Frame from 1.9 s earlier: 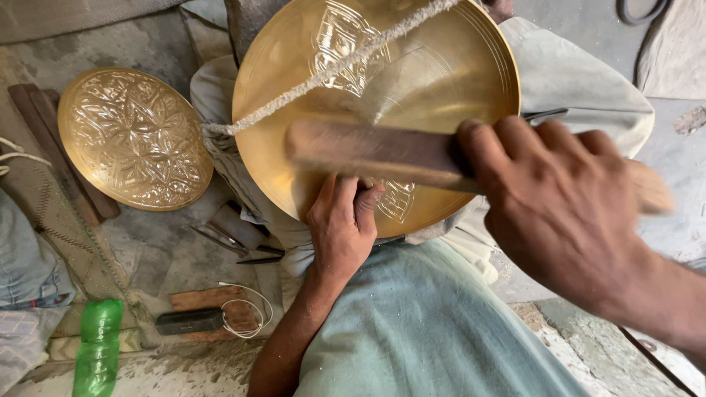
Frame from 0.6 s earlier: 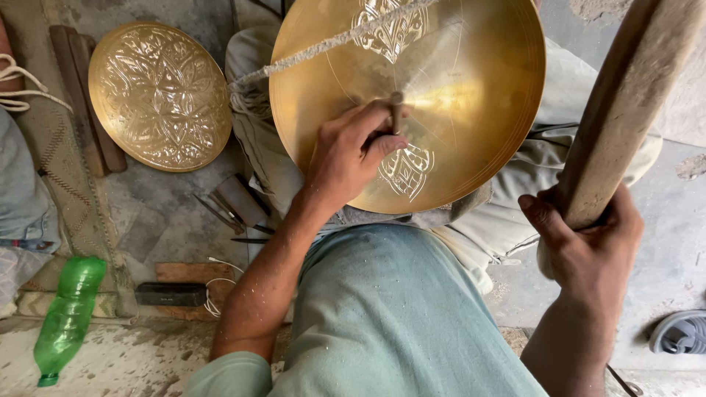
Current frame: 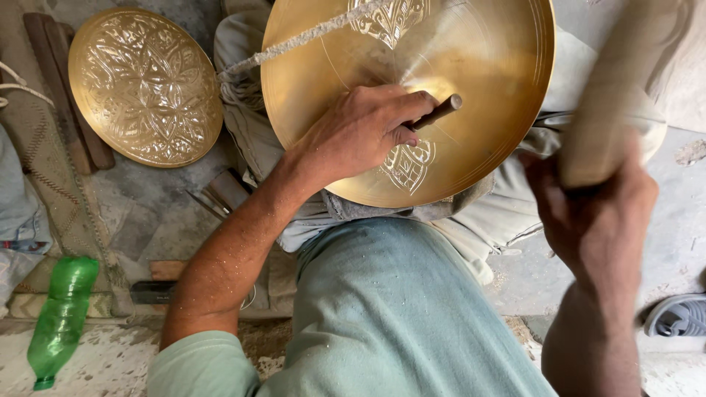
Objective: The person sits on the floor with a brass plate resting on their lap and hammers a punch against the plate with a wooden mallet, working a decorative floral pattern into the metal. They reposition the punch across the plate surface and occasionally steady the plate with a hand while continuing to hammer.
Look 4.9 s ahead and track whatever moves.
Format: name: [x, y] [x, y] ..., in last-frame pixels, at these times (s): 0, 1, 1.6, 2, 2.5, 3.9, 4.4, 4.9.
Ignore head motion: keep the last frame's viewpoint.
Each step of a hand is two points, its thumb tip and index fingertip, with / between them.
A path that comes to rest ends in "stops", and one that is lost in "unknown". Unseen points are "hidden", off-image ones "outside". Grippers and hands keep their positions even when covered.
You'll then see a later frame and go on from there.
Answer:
wooden mallet: [612, 99] [529, 135] [580, 124] [574, 128] [537, 130] [533, 127] [499, 146] [513, 142]
metal punch: [435, 115] [430, 118] [425, 124] [423, 124] [424, 122] [406, 110] [396, 129] [402, 127]
left hand: [420, 135]/[433, 109] [412, 138]/[424, 111] [408, 140]/[422, 115] [404, 140]/[422, 113] [402, 137]/[425, 109] [401, 133]/[411, 104] [387, 144]/[403, 114] [383, 143]/[403, 116]
right hand: [538, 163]/[571, 150] [512, 172]/[557, 169] [492, 160]/[529, 151] [493, 160]/[533, 154] [496, 169]/[535, 165] [505, 173]/[553, 166] [535, 183]/[560, 141] [537, 168]/[546, 134]

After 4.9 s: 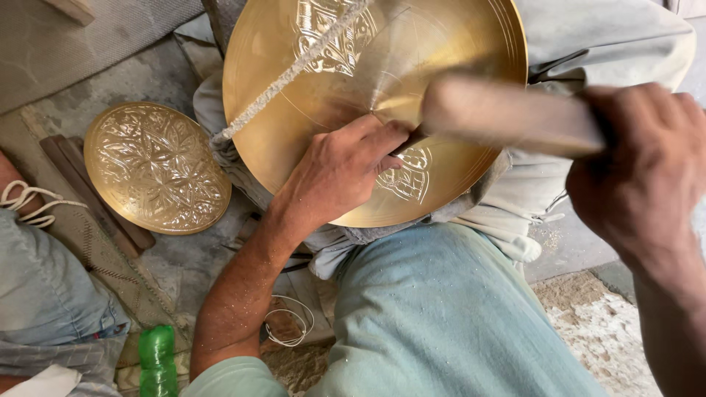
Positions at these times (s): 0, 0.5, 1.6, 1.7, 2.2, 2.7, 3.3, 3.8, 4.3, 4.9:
wooden mallet: [535, 119] [554, 102] [566, 122] [575, 108] [548, 87] [551, 94] [607, 77] [546, 47] outside [494, 41]
metal punch: [409, 140] [410, 141] [386, 132] [382, 141] [385, 148] [388, 147] [366, 157] [399, 139] [397, 134] [396, 134]
left hand: [396, 161]/[407, 130] [396, 160]/[407, 131] [397, 160]/[398, 120] [393, 165]/[388, 122] [391, 167]/[385, 136] [393, 165]/[390, 134] [391, 164]/[365, 142] [422, 146]/[402, 132] [419, 141]/[396, 130] [414, 141]/[394, 130]
right hand: [571, 138]/[571, 101] [571, 134]/[577, 98] [596, 151]/[603, 115] [593, 140]/[612, 102] [579, 127]/[554, 79] [587, 133]/[571, 92] [639, 131]/[653, 59] [628, 40]/outside outside [589, 11]/outside

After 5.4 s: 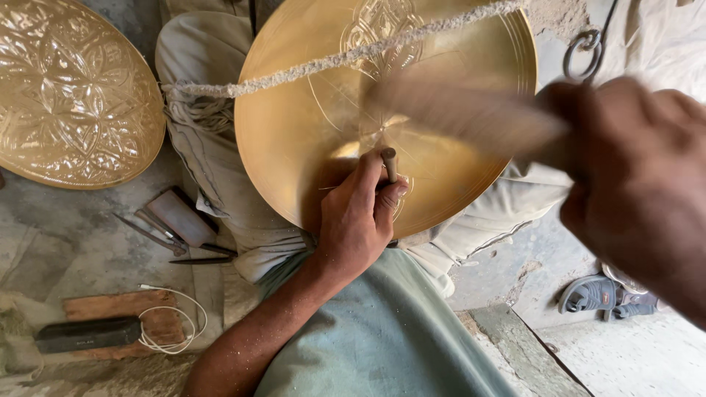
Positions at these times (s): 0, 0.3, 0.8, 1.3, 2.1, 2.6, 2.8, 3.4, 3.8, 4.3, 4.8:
wooden mallet: [507, 124] [509, 136] [512, 95] [508, 145] [505, 142] [502, 121] [503, 114] [486, 125] [486, 126] [489, 162] [537, 176]
metal punch: [390, 167] [391, 175] [388, 166] [389, 173] [388, 173] [388, 164] [387, 163] [385, 163] [385, 165] [372, 167] [358, 170]
left hand: [406, 182]/[391, 174] [405, 181]/[389, 176] [402, 181]/[386, 176] [401, 181]/[390, 162] [400, 179]/[388, 165] [399, 179]/[389, 161] [397, 179]/[388, 156] [396, 179]/[388, 159] [394, 181]/[383, 164] [393, 183]/[385, 161] [379, 193]/[366, 164]
right hand: [572, 146]/[570, 83] [574, 161]/[556, 104] [584, 171]/[543, 112] [572, 157]/[534, 112] [558, 131]/[541, 94] [556, 137]/[526, 105] [551, 134]/[526, 99] [549, 146]/[523, 106] [543, 147]/[518, 103] [540, 161]/[521, 118] [575, 208]/[573, 158]

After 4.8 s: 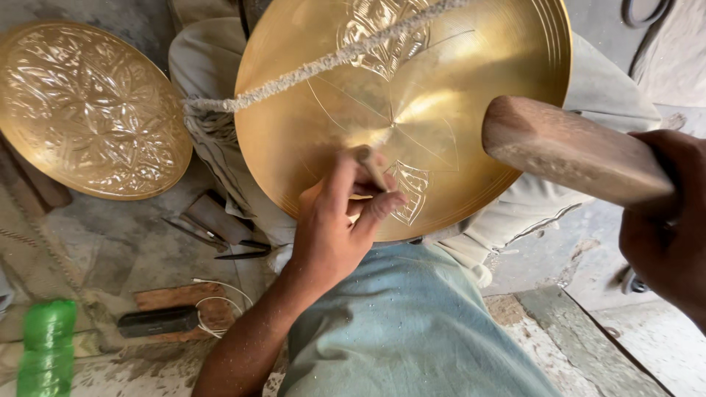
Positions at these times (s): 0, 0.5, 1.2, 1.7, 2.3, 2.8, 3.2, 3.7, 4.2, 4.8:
wooden mallet: [590, 158] [644, 124] [471, 253] [471, 253] [471, 253] [471, 253] [471, 253] [471, 226] [603, 190] [642, 154]
metal punch: [374, 172] outside [446, 360] [430, 394] [414, 353] [415, 355] [397, 317] [351, 249] [424, 178] [429, 177]
left hand: [398, 195]/[382, 164] outside [474, 371]/[462, 353] outside/[445, 389] [441, 367]/[427, 350] [441, 364]/[429, 349] [415, 329]/[407, 300] [373, 257]/[356, 239] [439, 204]/[428, 175] [443, 203]/[422, 188]
right hand: [642, 193]/[639, 133] [594, 191]/[627, 178] outside outside outside outside outside/[692, 289] [458, 235]/[499, 202] [552, 255]/[601, 201] [618, 154]/[605, 110]

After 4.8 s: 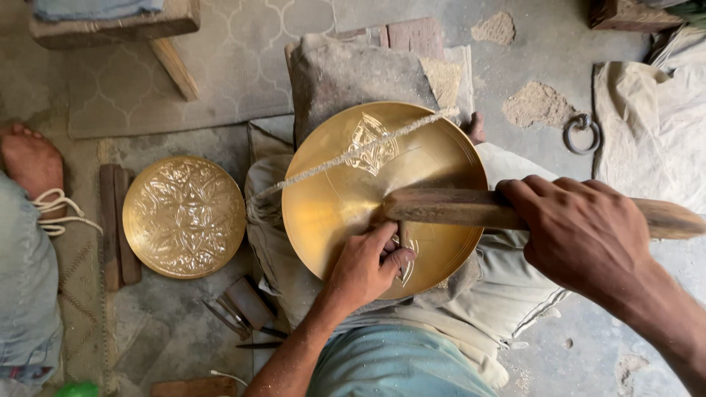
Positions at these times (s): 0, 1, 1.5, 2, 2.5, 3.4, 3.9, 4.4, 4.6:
wooden mallet: [541, 212] [529, 219] [528, 222] [506, 214] [533, 232] [528, 238] [501, 205] [522, 214] [520, 216]
left hand: [414, 253]/[400, 244] [413, 254]/[399, 241] [412, 253]/[399, 241] [410, 253]/[399, 240] [409, 251]/[399, 236] [408, 251]/[400, 235] [404, 249]/[393, 236] [404, 249]/[392, 237] [404, 249]/[395, 230]
right hand: [520, 210]/[507, 186] [527, 219]/[518, 202] [527, 227]/[519, 204] [520, 227]/[512, 203] [526, 225]/[518, 205] [533, 237]/[528, 212] [519, 219]/[507, 187] [527, 220]/[514, 200] [525, 223]/[519, 205]

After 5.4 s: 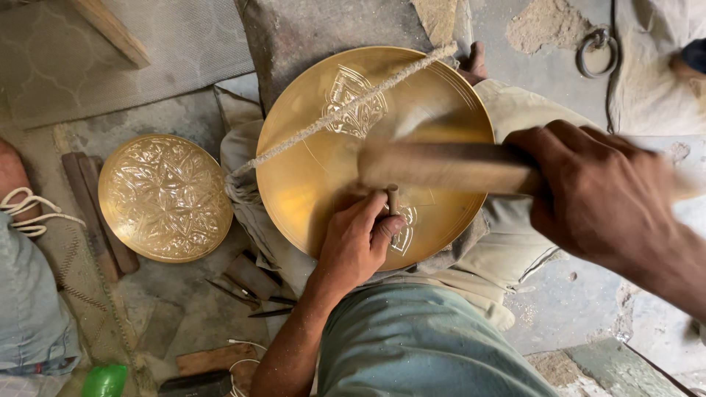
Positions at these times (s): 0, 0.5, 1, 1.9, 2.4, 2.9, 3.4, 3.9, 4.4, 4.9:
wooden mallet: [524, 171] [533, 187] [483, 173] [486, 192] [487, 207] [488, 210] [538, 185] [531, 180] [534, 200] [533, 188]
metal punch: [394, 202] [395, 205] [426, 195] [269, 168] [392, 198] [364, 192] [336, 186] [420, 201] [412, 206] [409, 204]
large partly engraved brass plate: [375, 158] [375, 158] [405, 147] [416, 143] [420, 150] [418, 150] [415, 144] stops
thick white rope: [347, 108] [347, 108] [347, 108] [403, 126] [443, 139] [391, 116] stops
gray padding cloth: [331, 25] [331, 25] [331, 25] [331, 25] [331, 25] [377, 29] [298, 70] stops
left hand: [402, 218]/[394, 197] [402, 217]/[394, 194] [433, 211]/[425, 194] [279, 156]/[277, 141] [404, 205]/[403, 189] outside [366, 187]/[354, 178] [423, 218]/[417, 194] [417, 216]/[412, 195] [416, 214]/[409, 195]
right hand: [540, 179]/[526, 154] [535, 189]/[532, 170] [505, 191]/[508, 156] [511, 204]/[515, 167] [507, 211]/[513, 178] [502, 212]/[515, 179] [521, 214]/[559, 183] [557, 221]/[570, 175] [560, 203]/[546, 167] [560, 200]/[552, 157]

